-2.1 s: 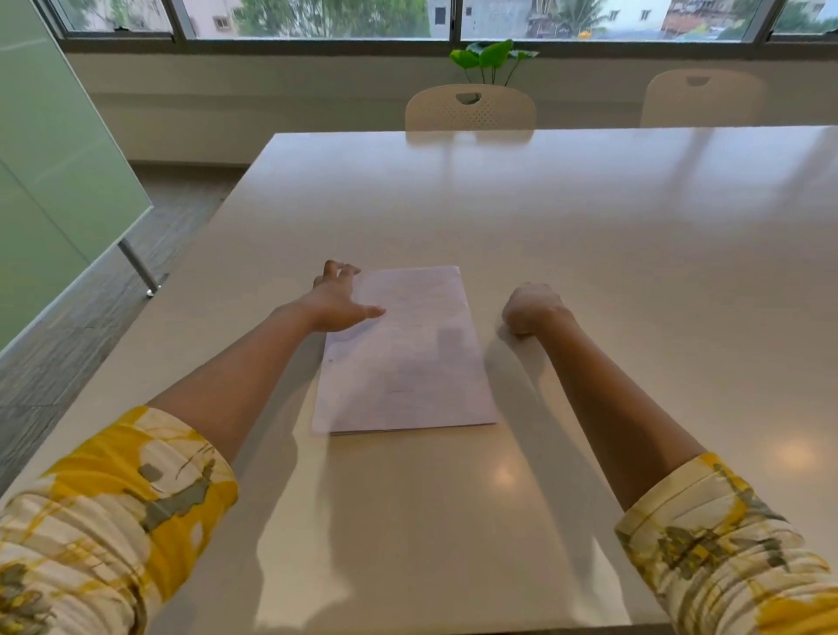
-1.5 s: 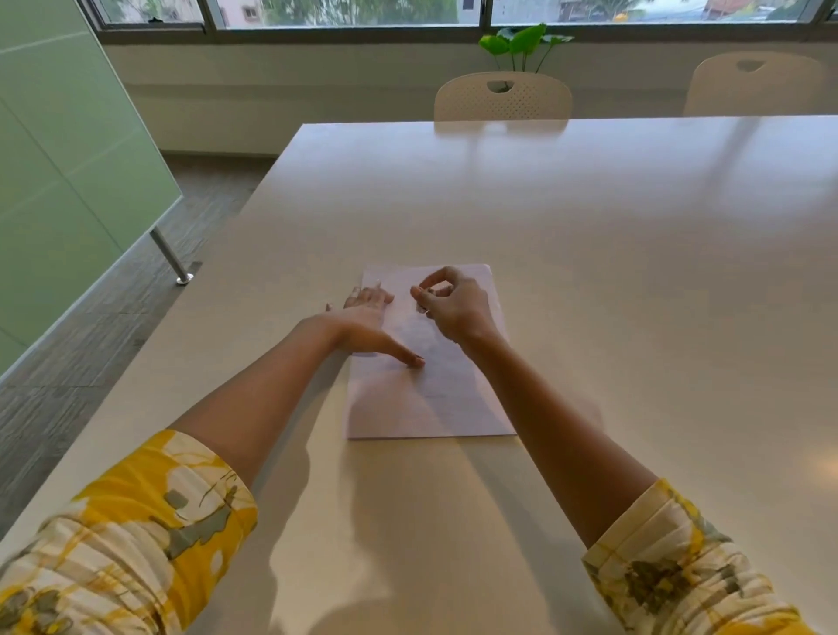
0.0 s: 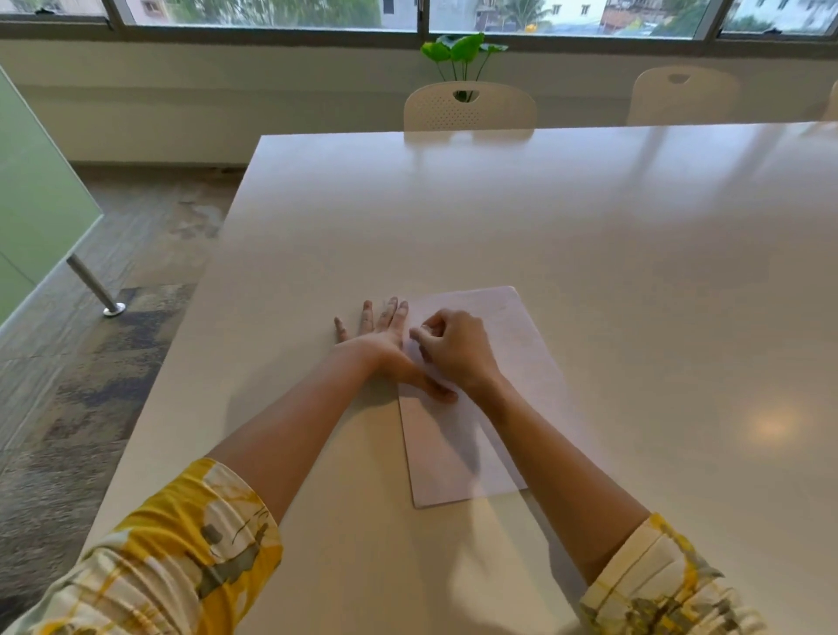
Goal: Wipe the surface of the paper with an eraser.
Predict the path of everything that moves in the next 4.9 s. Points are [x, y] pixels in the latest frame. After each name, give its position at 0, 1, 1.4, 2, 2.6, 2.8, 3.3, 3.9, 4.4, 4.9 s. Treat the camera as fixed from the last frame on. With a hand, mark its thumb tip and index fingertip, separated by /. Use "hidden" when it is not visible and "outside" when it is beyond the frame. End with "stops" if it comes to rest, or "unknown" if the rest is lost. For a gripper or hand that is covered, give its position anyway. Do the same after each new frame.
small white eraser: [420, 333] [480, 313] [471, 313] [450, 316] [479, 305] [446, 308] [418, 311] [479, 290] [411, 301] [432, 300]
right hand: [416, 329]/[422, 340] [474, 316]/[474, 317] [470, 314]/[472, 321] [446, 317]/[446, 324] [476, 306]/[475, 311] [445, 309]/[444, 316] [433, 305]/[436, 309] [466, 292]/[466, 295] [412, 302]/[415, 307] [444, 297]/[447, 301]

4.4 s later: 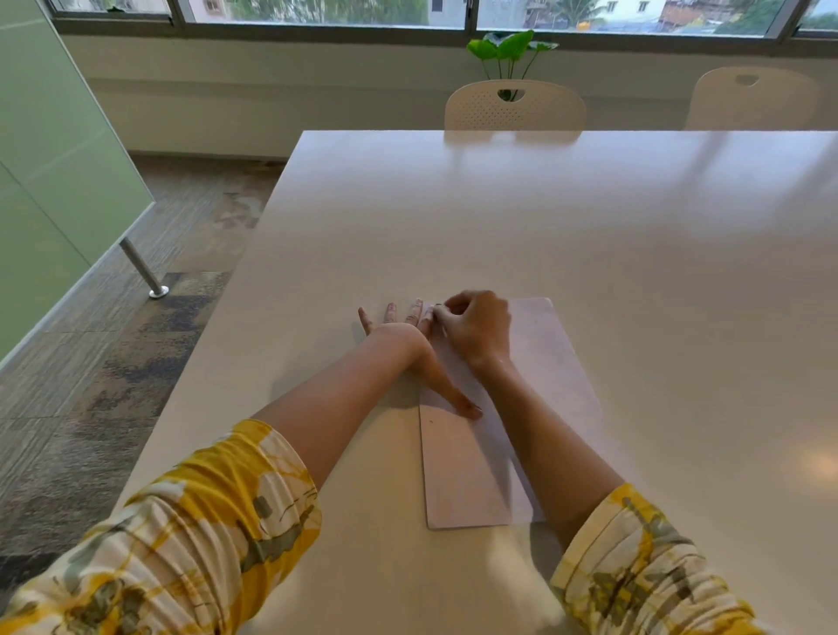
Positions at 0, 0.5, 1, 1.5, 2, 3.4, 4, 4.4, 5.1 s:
small white eraser: [440, 306] [462, 307] [499, 308] [519, 314] [548, 317] [539, 320] [541, 312] [528, 311] [441, 316]
right hand: [441, 308]/[444, 313] [475, 305]/[478, 309] [497, 311]/[499, 317] [527, 318]/[524, 327] [548, 322]/[545, 329] [540, 325]/[538, 330] [548, 316]/[544, 325] [536, 318]/[534, 326] [449, 314]/[451, 322]

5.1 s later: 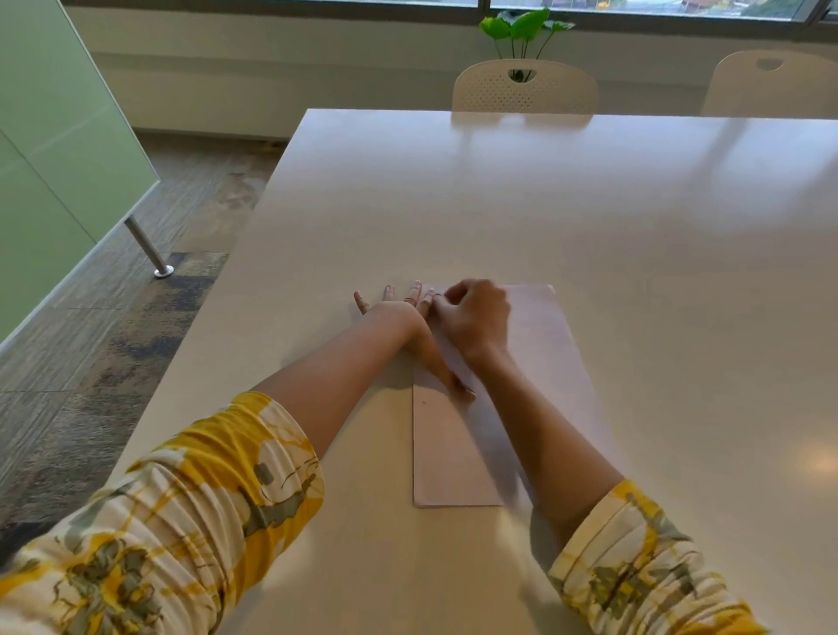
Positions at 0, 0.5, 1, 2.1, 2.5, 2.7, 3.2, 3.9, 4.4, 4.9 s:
small white eraser: [437, 299] [504, 303] [516, 319] [535, 306] [560, 308] [575, 306] stops
left hand: [469, 391]/[427, 288] [472, 391]/[422, 286] [477, 393]/[425, 291] [468, 393]/[423, 292] [508, 353]/[461, 282] [561, 367]/[568, 315] [529, 333]/[496, 292] [522, 318]/[488, 281] [491, 318]/[440, 281] [482, 326]/[442, 287]
right hand: [446, 297]/[448, 305] [507, 293]/[507, 288] [518, 316]/[511, 311] [515, 298]/[511, 316] [563, 309]/[540, 305] [578, 310]/[567, 298] [578, 310]/[566, 302] stops

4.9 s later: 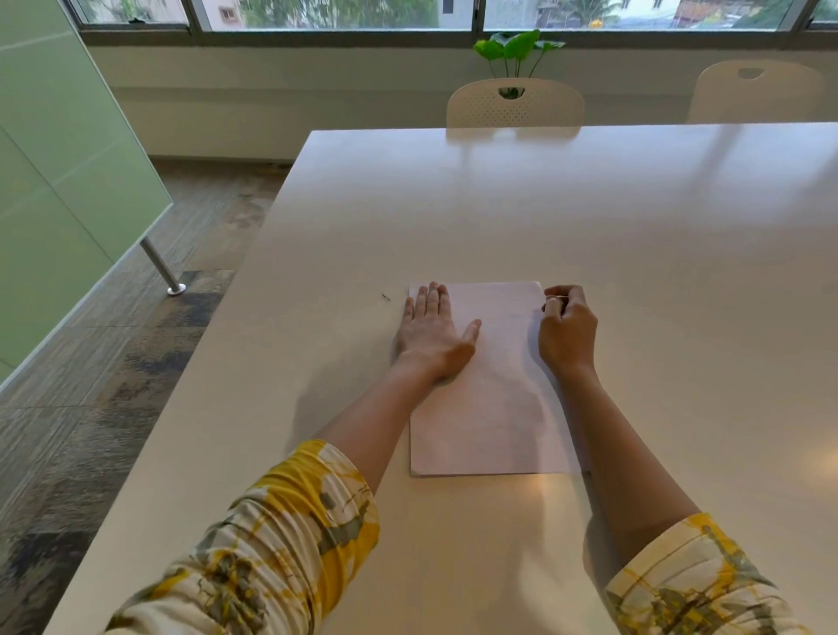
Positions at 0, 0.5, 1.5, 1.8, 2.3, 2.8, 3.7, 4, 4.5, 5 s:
small white eraser: [555, 300] [553, 300] [528, 303] [528, 304] [526, 316] [486, 316] [438, 325] [498, 310] [455, 313] [476, 303]
left hand: [473, 319]/[436, 285] [399, 277]/[382, 265] [461, 389]/[437, 294] [457, 389]/[429, 289] stops
right hand: [558, 302]/[547, 297] [556, 303]/[544, 297] [525, 304]/[524, 299] [528, 305]/[524, 304] [526, 319]/[523, 324] [484, 323]/[482, 326] [455, 325]/[452, 325] [496, 313]/[492, 314] [462, 315]/[459, 313] [478, 304]/[476, 304]

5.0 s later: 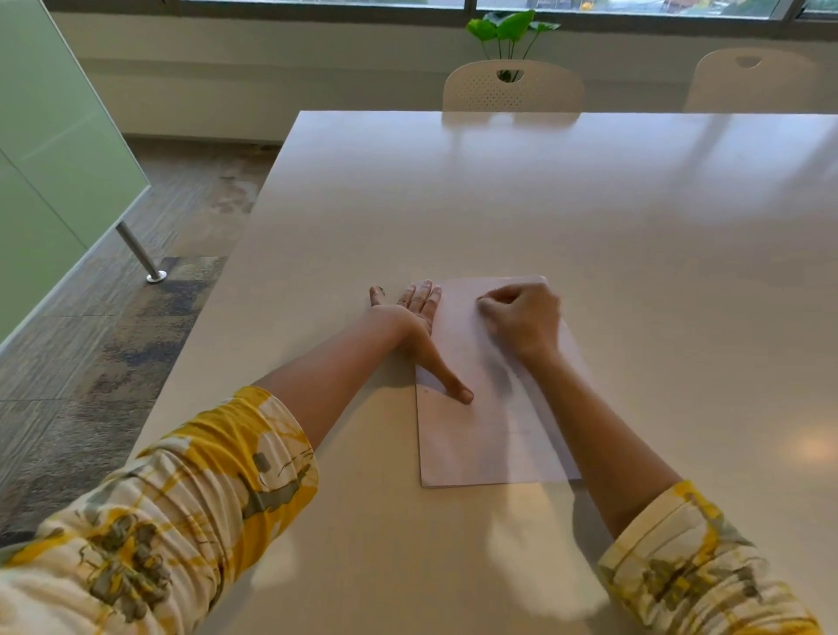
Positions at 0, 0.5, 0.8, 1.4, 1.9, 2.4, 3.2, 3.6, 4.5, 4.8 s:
small white eraser: [483, 300] [525, 286] [451, 301] [530, 313] [544, 323] [484, 331] [495, 321] [516, 318] [476, 301] [525, 309]
right hand: [486, 302]/[483, 301] [530, 293]/[529, 292] [452, 303]/[450, 302] [538, 316]/[533, 315] [534, 329]/[527, 335] [484, 336]/[479, 340] [494, 324]/[490, 320] [520, 325]/[515, 327] [467, 311]/[466, 311] [532, 313]/[530, 312]

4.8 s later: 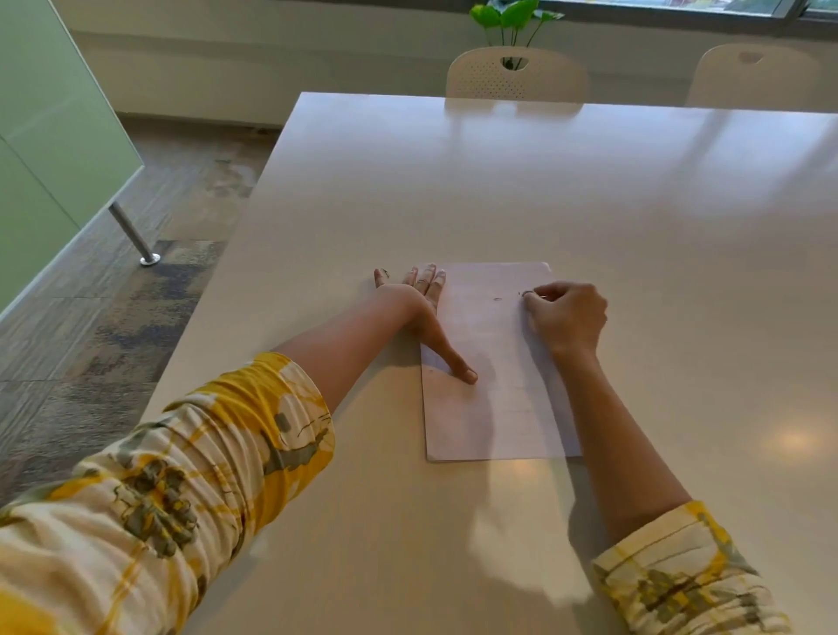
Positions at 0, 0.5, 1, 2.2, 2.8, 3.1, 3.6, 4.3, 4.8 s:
small white eraser: [528, 293] [536, 310] [499, 318] [557, 318] [488, 332] [567, 322] [484, 330] [540, 319] [540, 319]
right hand: [535, 297]/[532, 296] [524, 316]/[520, 315] [498, 323]/[496, 325] [559, 323]/[554, 322] [494, 332]/[493, 330] [552, 324]/[550, 323] [484, 334]/[482, 331] [545, 323]/[545, 321] [544, 318]/[547, 317]

